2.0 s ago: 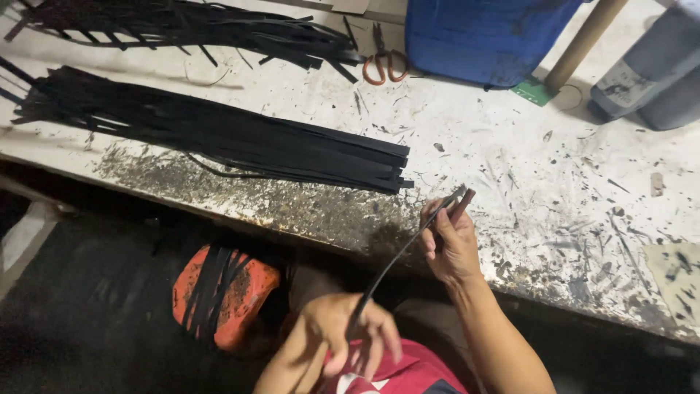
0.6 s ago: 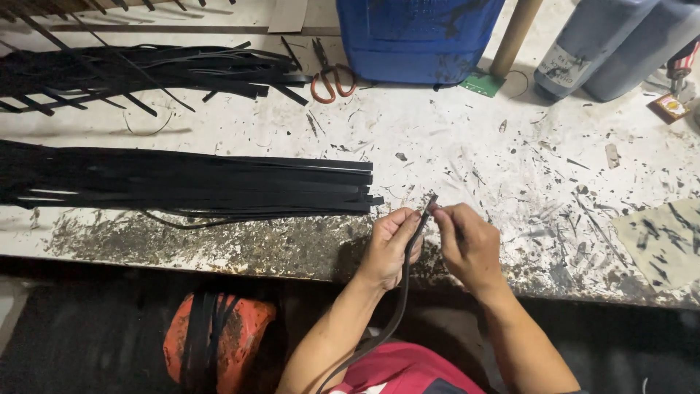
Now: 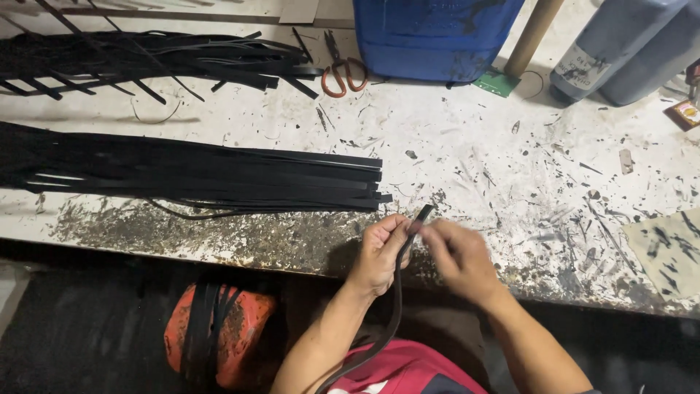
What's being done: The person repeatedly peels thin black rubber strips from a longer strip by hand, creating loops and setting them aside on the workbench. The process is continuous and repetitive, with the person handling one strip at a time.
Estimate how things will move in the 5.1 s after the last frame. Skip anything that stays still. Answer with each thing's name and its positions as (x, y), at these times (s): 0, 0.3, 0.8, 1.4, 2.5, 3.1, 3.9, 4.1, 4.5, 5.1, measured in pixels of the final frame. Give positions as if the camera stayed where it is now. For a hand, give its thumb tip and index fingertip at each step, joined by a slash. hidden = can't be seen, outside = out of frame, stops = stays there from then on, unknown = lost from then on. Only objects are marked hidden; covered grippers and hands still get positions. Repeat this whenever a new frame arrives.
long black rubber strip: (398, 301) (390, 300) (385, 304) (380, 300) (381, 302) (371, 286) (368, 281) stops
small reddish-brown scraping tool: (418, 227) (429, 211) (441, 195) (424, 220) (390, 239) (399, 184) (390, 217) (370, 247) (396, 206) (391, 218)
left hand: (408, 220)/(413, 236) (400, 221)/(406, 237) (393, 224)/(398, 240) (384, 220)/(390, 235) (390, 211)/(397, 224) (385, 218)/(391, 231) (386, 214)/(390, 230) (387, 215)/(389, 229) (389, 211)/(391, 226) (394, 212)/(396, 225)
right hand: (417, 238)/(418, 250) (425, 218)/(424, 238) (440, 201)/(435, 225) (425, 227)/(423, 252) (397, 235)/(401, 251) (391, 186)/(399, 207) (395, 224)/(392, 221) (391, 243)/(388, 241) (399, 217)/(394, 216) (399, 211)/(389, 202)

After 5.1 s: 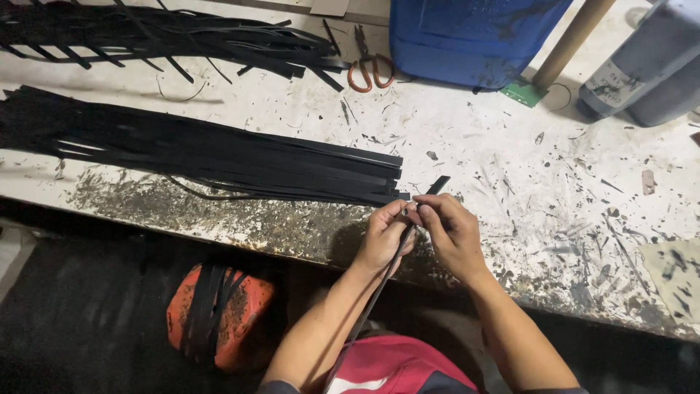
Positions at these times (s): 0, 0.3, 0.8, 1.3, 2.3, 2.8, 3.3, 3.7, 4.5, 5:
long black rubber strip: (387, 274) (390, 265) (394, 264) (395, 264) (389, 266) (390, 261) (400, 256) (398, 256) (403, 251) (412, 246)
small reddish-brown scraping tool: (415, 214) (420, 200) (420, 212) (476, 179) (399, 246) (424, 209) (430, 191) (394, 249) (410, 222) (423, 203)
left hand: (415, 209)/(416, 222) (418, 211)/(420, 223) (412, 209)/(414, 223) (414, 208)/(417, 224) (415, 201)/(417, 215) (420, 197)/(423, 210) (416, 210)/(422, 223) (415, 206)/(418, 220) (418, 205)/(421, 222) (427, 207)/(430, 211)
right hand: (423, 208)/(414, 199) (426, 188)/(426, 196) (417, 219)/(414, 217) (473, 184)/(463, 179) (408, 255)/(403, 251) (427, 213)/(419, 195) (426, 195)/(426, 199) (411, 236)/(413, 238) (427, 211)/(417, 204) (431, 188)/(427, 199)

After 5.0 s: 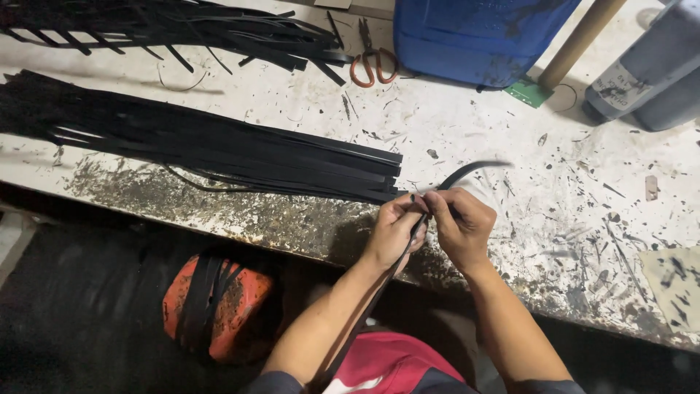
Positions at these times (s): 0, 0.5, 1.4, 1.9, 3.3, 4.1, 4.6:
small reddish-brown scraping tool: (421, 202) (440, 192) (444, 191) (441, 190) (448, 193) (422, 214) (431, 206)
left hand: (425, 206)/(428, 211) (419, 213)/(424, 225) (419, 218)/(420, 231) (425, 218)/(426, 233) (412, 225)/(412, 239) (421, 207)/(425, 219) (418, 218)/(421, 231)
right hand: (430, 187)/(425, 198) (433, 199)/(432, 200) (441, 195)/(431, 198) (447, 184)/(438, 194) (451, 200)/(444, 191) (430, 215)/(420, 208) (430, 208)/(423, 212)

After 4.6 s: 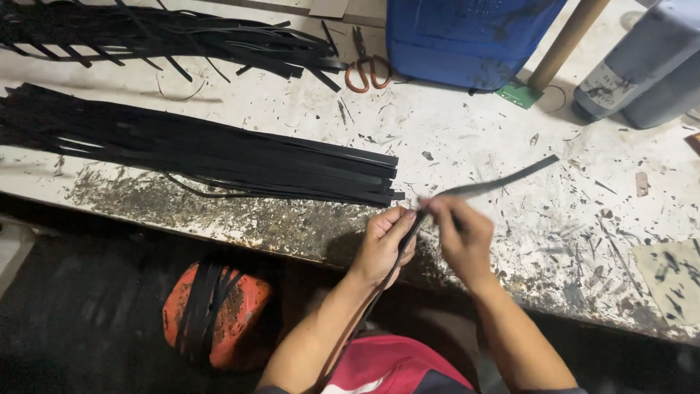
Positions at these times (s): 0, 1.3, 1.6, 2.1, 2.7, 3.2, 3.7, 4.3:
long black rubber strip: (411, 232) (409, 234) (418, 228) (408, 232) (410, 224) (414, 220) (423, 219) (411, 222)
small reddish-brown scraping tool: (424, 204) (417, 210) (443, 188) (434, 210) (435, 198) (446, 203) (477, 175) (386, 246)
left hand: (413, 216)/(416, 229) (419, 213)/(421, 222) (418, 217)/(421, 232) (412, 210)/(416, 227) (411, 212)/(416, 225) (410, 218)/(410, 233) (412, 226)/(410, 242) (400, 224)/(402, 235)
right hand: (423, 206)/(416, 210) (428, 209)/(416, 201) (445, 193)/(434, 192) (444, 213)/(434, 203) (437, 203)/(430, 193) (433, 203)/(436, 185) (461, 176)/(458, 175) (405, 248)/(398, 235)

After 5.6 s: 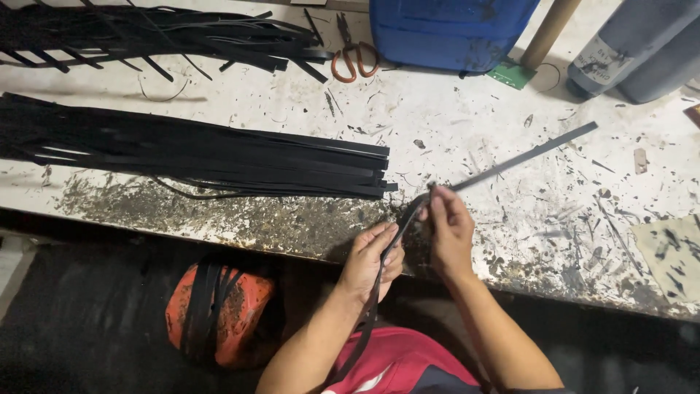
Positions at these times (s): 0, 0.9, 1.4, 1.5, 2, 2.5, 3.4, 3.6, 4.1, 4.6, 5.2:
long black rubber strip: (411, 212) (412, 212) (411, 214) (410, 215) (412, 206) (418, 198) (401, 213) (408, 216) (405, 214) (423, 193) (405, 201)
small reddish-brown scraping tool: (433, 197) (398, 228) (406, 210) (383, 243) (404, 218) (412, 204) (440, 192) (447, 189) (421, 215) (386, 235) (415, 197)
left hand: (399, 224)/(398, 242) (400, 222)/(398, 236) (398, 226)/(407, 236) (399, 224)/(405, 237) (397, 222)/(401, 231) (401, 214)/(405, 226) (401, 222)/(402, 239) stops
right hand: (434, 201)/(428, 188) (409, 221)/(395, 214) (406, 214)/(404, 220) (398, 231)/(397, 234) (411, 220)/(403, 217) (418, 207)/(407, 203) (412, 212)/(404, 204) (447, 203)/(439, 193) (425, 220)/(413, 202) (395, 230)/(389, 223) (424, 204)/(416, 192)

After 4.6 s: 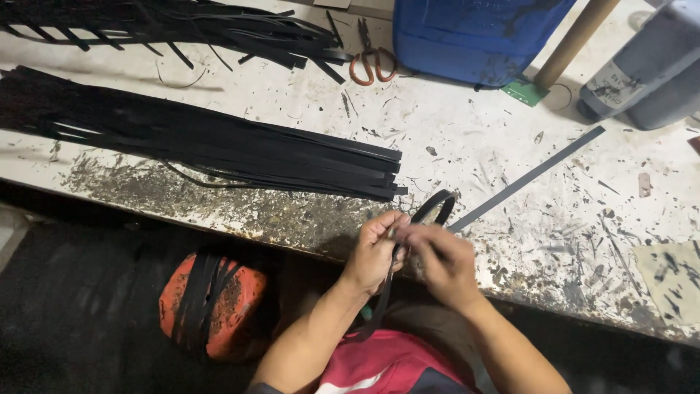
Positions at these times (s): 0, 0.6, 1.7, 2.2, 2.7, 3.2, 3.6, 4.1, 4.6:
long black rubber strip: (440, 197) (420, 204) (443, 179) (424, 189) (446, 188) (442, 185) (422, 198) (432, 187) (447, 182)
small reddish-brown scraping tool: (400, 234) (431, 200) (407, 227) (443, 189) (428, 202) (433, 194) (415, 212) (425, 197) (425, 201)
right hand: (410, 231)/(405, 223) (439, 207)/(431, 195) (421, 215)/(412, 212) (455, 191)/(444, 183) (436, 202)/(425, 198) (427, 214)/(417, 204) (426, 213)/(416, 206) (427, 205)/(416, 200) (425, 204)/(417, 207)

